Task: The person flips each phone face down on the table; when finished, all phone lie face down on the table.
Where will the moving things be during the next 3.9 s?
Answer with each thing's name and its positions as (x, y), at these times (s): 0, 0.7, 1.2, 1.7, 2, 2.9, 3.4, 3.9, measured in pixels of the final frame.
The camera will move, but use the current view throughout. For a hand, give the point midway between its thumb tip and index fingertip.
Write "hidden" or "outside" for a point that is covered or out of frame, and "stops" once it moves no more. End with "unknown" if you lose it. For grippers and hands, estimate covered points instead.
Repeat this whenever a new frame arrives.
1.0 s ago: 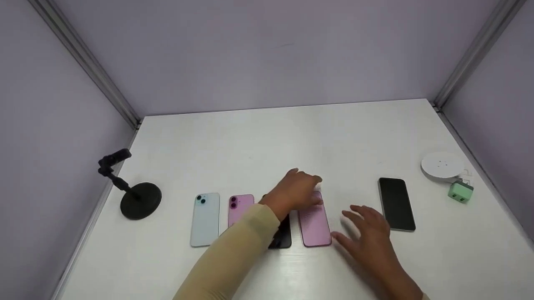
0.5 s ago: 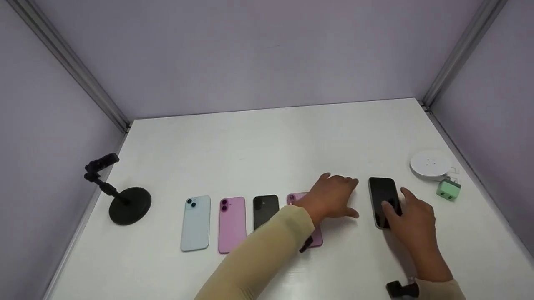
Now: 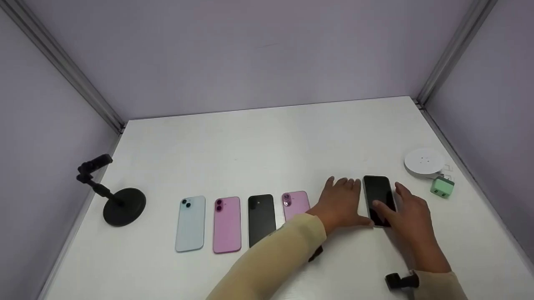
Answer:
green phone with black screen: (380, 201) (378, 199) (376, 198) (368, 196) (367, 199) (346, 208) (346, 214) (341, 215)
left hand: (365, 199) (370, 207) (367, 209) (366, 207) (363, 200) (345, 190) (334, 197) (326, 201)
right hand: (385, 190) (381, 190) (381, 189) (372, 198) (371, 202) (350, 217) (348, 225) (346, 225)

